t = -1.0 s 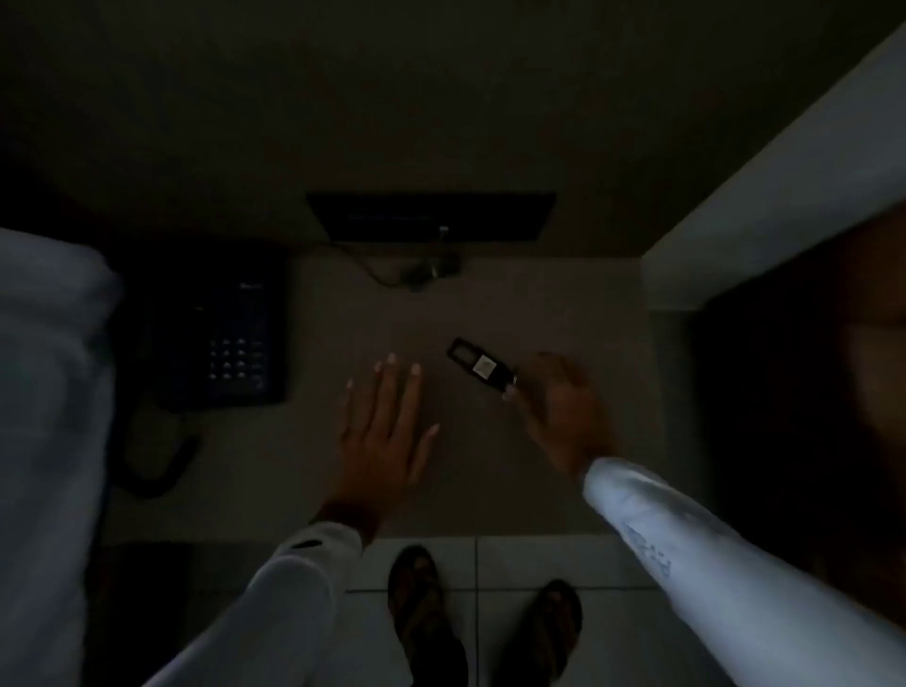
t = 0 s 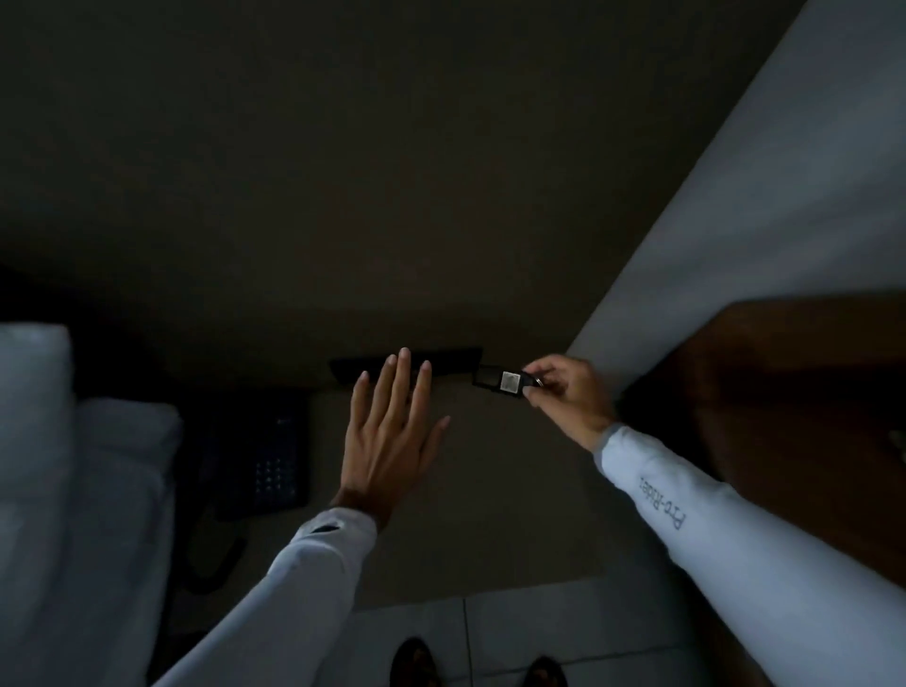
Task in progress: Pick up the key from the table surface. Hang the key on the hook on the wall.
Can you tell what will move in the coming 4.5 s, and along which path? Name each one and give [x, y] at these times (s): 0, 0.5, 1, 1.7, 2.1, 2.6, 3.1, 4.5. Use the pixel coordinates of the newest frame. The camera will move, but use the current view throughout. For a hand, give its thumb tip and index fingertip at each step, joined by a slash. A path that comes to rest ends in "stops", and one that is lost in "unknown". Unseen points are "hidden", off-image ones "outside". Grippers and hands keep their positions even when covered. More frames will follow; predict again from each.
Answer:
key with black tag fob: [511, 381] outside hidden hidden hidden hidden hidden hidden
left hand: [440, 413]/[415, 367] outside unknown
right hand: [531, 399]/[528, 382] outside unknown

